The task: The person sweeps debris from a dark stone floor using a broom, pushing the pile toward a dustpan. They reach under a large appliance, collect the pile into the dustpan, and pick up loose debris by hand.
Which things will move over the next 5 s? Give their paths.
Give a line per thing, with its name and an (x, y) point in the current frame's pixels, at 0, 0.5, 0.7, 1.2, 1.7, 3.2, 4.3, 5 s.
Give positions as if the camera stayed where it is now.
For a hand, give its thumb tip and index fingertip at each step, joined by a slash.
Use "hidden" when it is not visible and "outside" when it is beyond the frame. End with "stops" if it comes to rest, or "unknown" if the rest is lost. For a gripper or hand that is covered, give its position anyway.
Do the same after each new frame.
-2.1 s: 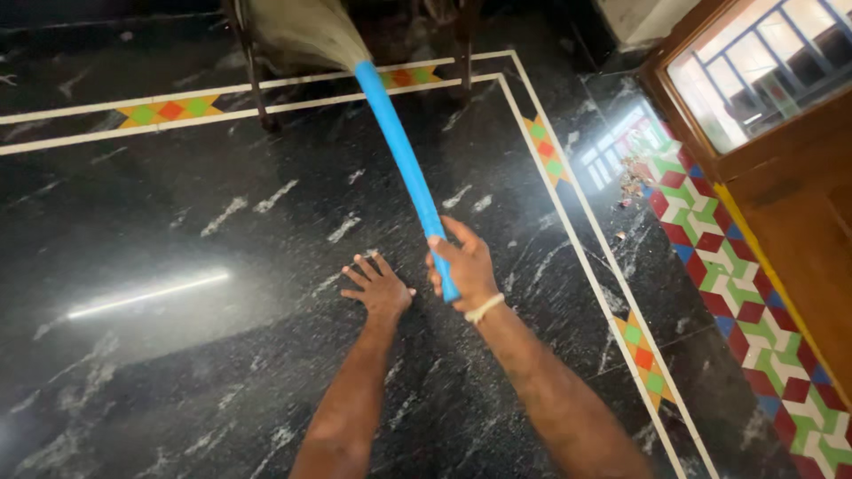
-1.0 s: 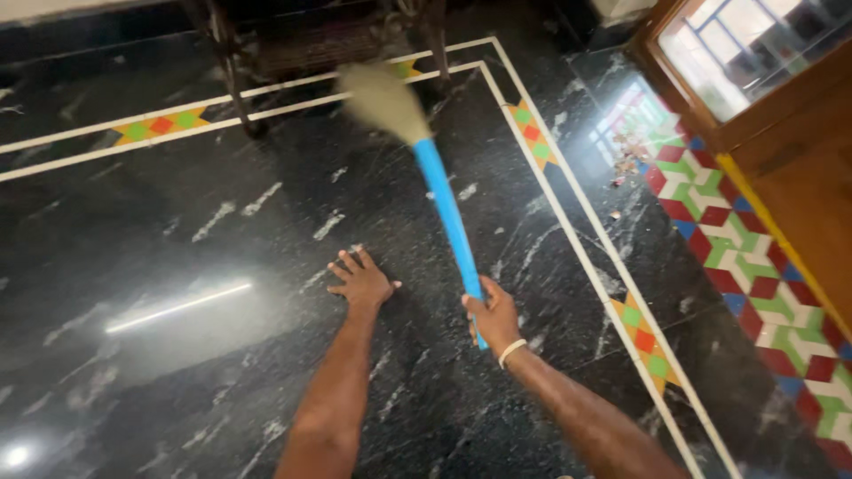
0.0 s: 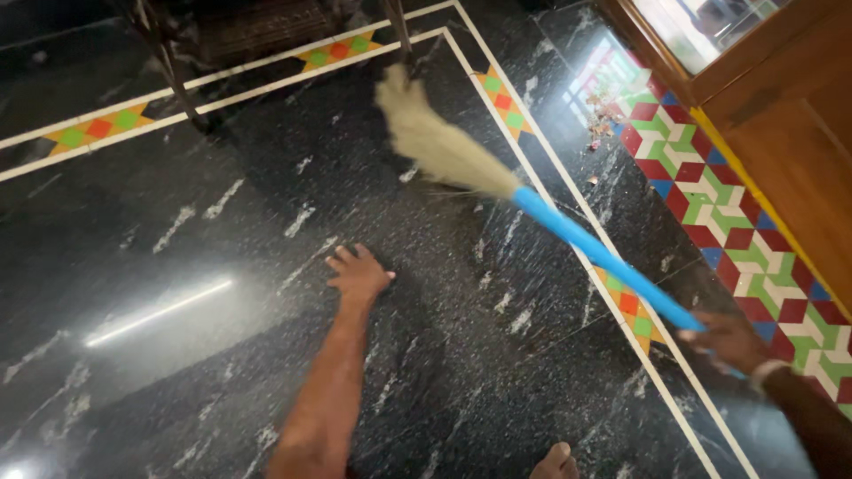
grass broom with blue handle: (549, 218) (464, 116) (444, 84) (397, 30) (405, 0) (482, 231) (645, 432) (631, 395)
left hand: (394, 273)/(354, 243) (406, 216)/(389, 190) (396, 212)/(383, 193) (397, 209)/(384, 192) (401, 216)/(390, 198) (439, 344)/(434, 319) (442, 353)/(430, 328) (428, 345)/(411, 320)
right hand: (686, 336)/(687, 319) (542, 208)/(537, 206) (470, 187)/(469, 189) (418, 123)/(421, 118) (400, 88)/(400, 88) (431, 345)/(428, 351) outside outside

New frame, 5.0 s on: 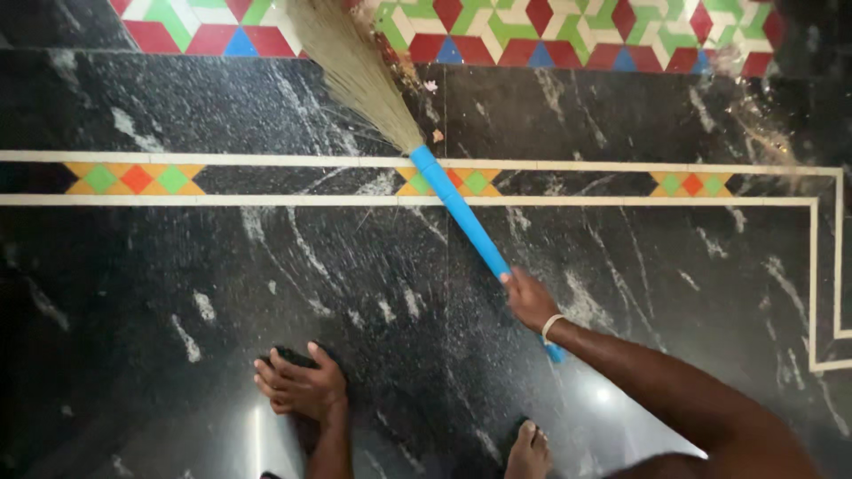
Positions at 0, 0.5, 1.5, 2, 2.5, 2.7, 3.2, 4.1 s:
grass broom with blue handle: (438, 180) (533, 191) (797, 193) (783, 181) (767, 178) (604, 190) (490, 263) (656, 299)
left hand: (309, 343)/(272, 353) (381, 280)/(356, 257) (523, 264)/(513, 227) (502, 232)/(488, 207) (512, 225)/(507, 211) (462, 171)/(468, 178) (353, 149)/(354, 154) (370, 141)/(358, 145)
right hand: (503, 278)/(505, 281) (606, 286)/(611, 287) (763, 290)/(737, 316) (741, 279)/(721, 301) (709, 303)/(685, 333) (606, 331)/(592, 354) (564, 349)/(564, 366) (740, 400)/(759, 401)

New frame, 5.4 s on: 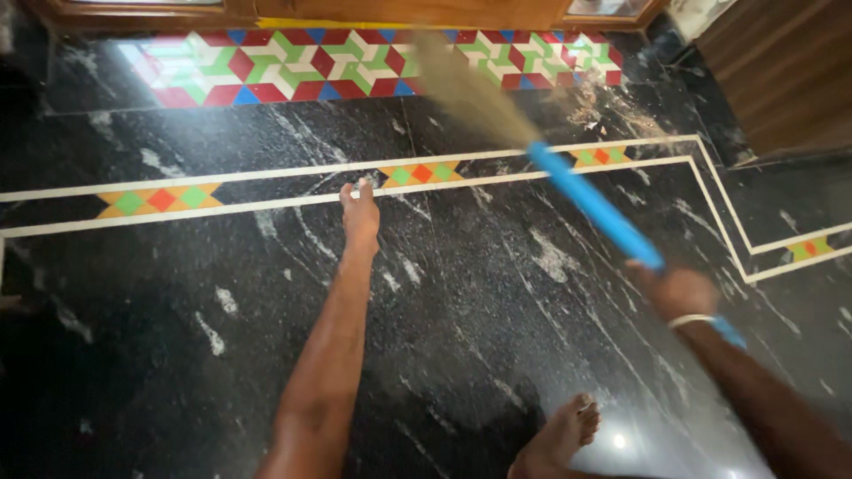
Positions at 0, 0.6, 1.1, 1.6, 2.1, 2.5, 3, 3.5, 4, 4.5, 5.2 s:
grass broom with blue handle: (562, 176) (495, 180) (306, 210) (334, 185) (214, 165) (272, 145) (294, 171) (289, 182) (243, 233) (309, 174) (235, 166)
left hand: (362, 181)/(345, 184) (353, 197)/(329, 207) (294, 172)/(255, 189) (286, 231)/(242, 231) (289, 259)/(233, 239) (293, 254)/(245, 235) (283, 259)/(222, 237) (243, 256)/(209, 244) (246, 216)/(228, 222) (273, 211)/(262, 211) (224, 205)/(215, 202)
right hand: (635, 266)/(665, 275) (561, 252)/(573, 252) (395, 273)/(403, 284) (346, 318)/(350, 329) (274, 308)/(282, 312) (301, 285)/(297, 284) (304, 299)/(314, 309) (328, 274)/(339, 280) (308, 325)/(318, 330) (320, 311)/(326, 316) (269, 257)/(279, 270)

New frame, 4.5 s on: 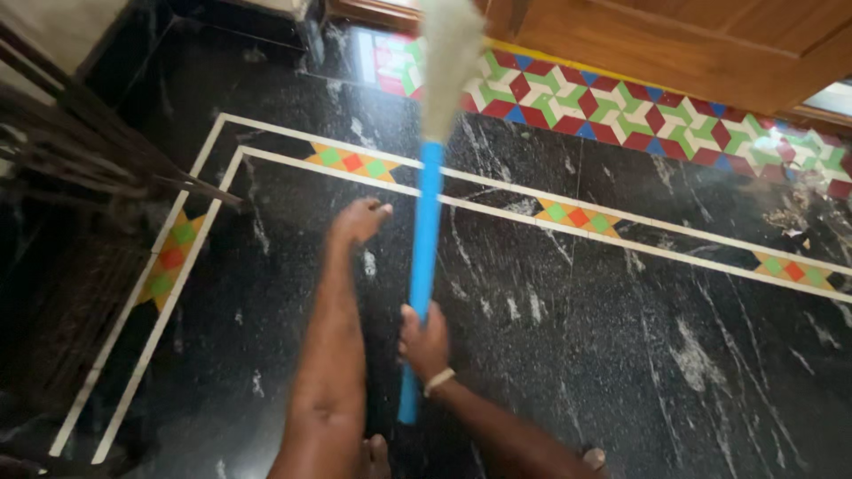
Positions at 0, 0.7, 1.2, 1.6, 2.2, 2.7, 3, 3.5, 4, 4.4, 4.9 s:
grass broom with blue handle: (429, 184) (371, 164) (430, 174) (413, 177) (386, 164) (343, 159) (293, 165) (427, 205) (351, 196) (297, 150) (378, 186)
left hand: (390, 209)/(380, 206) (353, 195)/(347, 190) (413, 195)/(416, 191) (424, 200)/(422, 204) (405, 196)/(383, 198) (348, 200)/(336, 204) (295, 201)/(279, 209) (327, 182)/(310, 187) (328, 174)/(332, 174) (290, 179)/(296, 180) (300, 169)/(293, 172)
right hand: (404, 307)/(408, 313) (376, 247)/(380, 261) (408, 291)/(412, 304) (417, 308)/(422, 318) (412, 253)/(416, 231) (359, 273)/(376, 234) (345, 258)/(347, 220) (446, 334)/(458, 300) (395, 333)/(406, 302) (324, 227)/(334, 214) (421, 290)/(431, 267)

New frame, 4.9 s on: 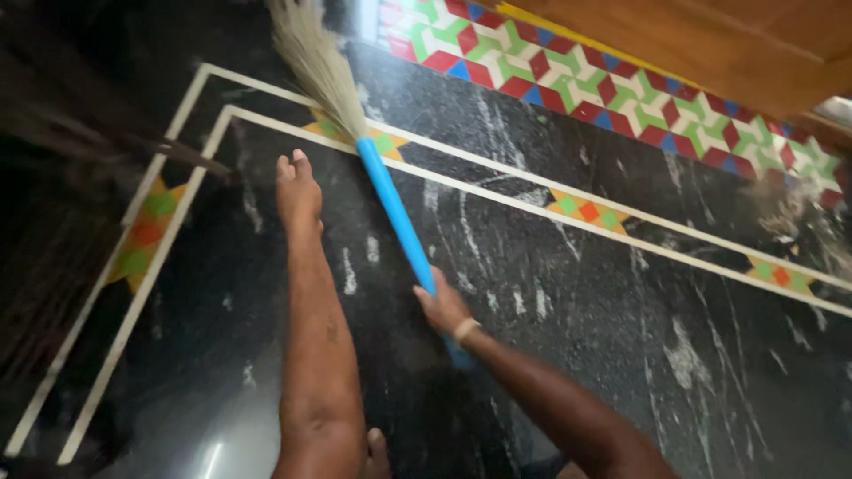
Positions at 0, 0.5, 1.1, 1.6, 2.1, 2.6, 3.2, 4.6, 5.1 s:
grass broom with blue handle: (379, 173) (572, 212) (374, 144) (422, 148) (637, 228) (483, 284) (630, 276) (803, 259) (807, 251)
left hand: (296, 150)/(287, 151) (384, 168)/(372, 171) (399, 236)/(363, 219) (385, 232)/(362, 227) (421, 253)/(397, 232) (442, 277)/(428, 229) (454, 302)/(447, 256) (454, 312)/(448, 269) (453, 312)/(445, 272)
right hand: (418, 289)/(430, 265) (625, 353)/(634, 327) (403, 244)/(409, 235) (448, 243)/(454, 224) (632, 350)/(645, 334) (545, 410)/(549, 385) (630, 418)/(649, 418) (745, 383)/(726, 407) (748, 369)/(721, 396)

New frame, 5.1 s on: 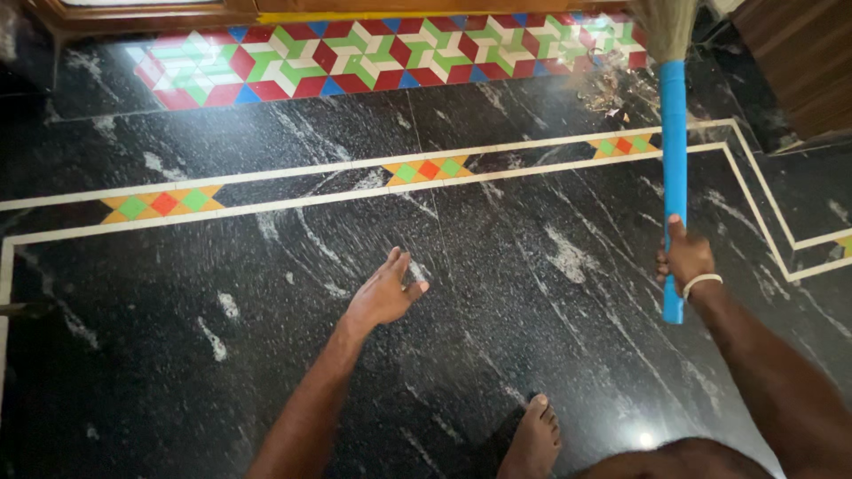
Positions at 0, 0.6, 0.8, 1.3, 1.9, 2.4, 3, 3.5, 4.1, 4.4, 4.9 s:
grass broom with blue handle: (672, 101) (596, 91) (496, 96) (604, 76) (532, 59) (668, 52) (447, 43) (469, 46) (485, 47) (468, 24) (510, 35)
left hand: (424, 285)/(401, 254) (430, 280)/(410, 247) (427, 278)/(406, 246) (418, 274)/(396, 242) (418, 270)/(397, 238) (413, 271)/(394, 240) (416, 268)/(393, 237) (427, 258)/(405, 228) (446, 251)/(427, 214) (433, 248)/(415, 215) (421, 248)/(403, 211)
right hand: (673, 215)/(664, 246) (624, 232)/(620, 257) (574, 228)/(582, 253) (618, 190)/(612, 221) (583, 183)/(581, 212) (658, 183)/(648, 213) (523, 155)/(532, 183) (544, 186)/(547, 212) (539, 149)/(540, 179) (534, 168)/(536, 198) (552, 132)/(560, 163)

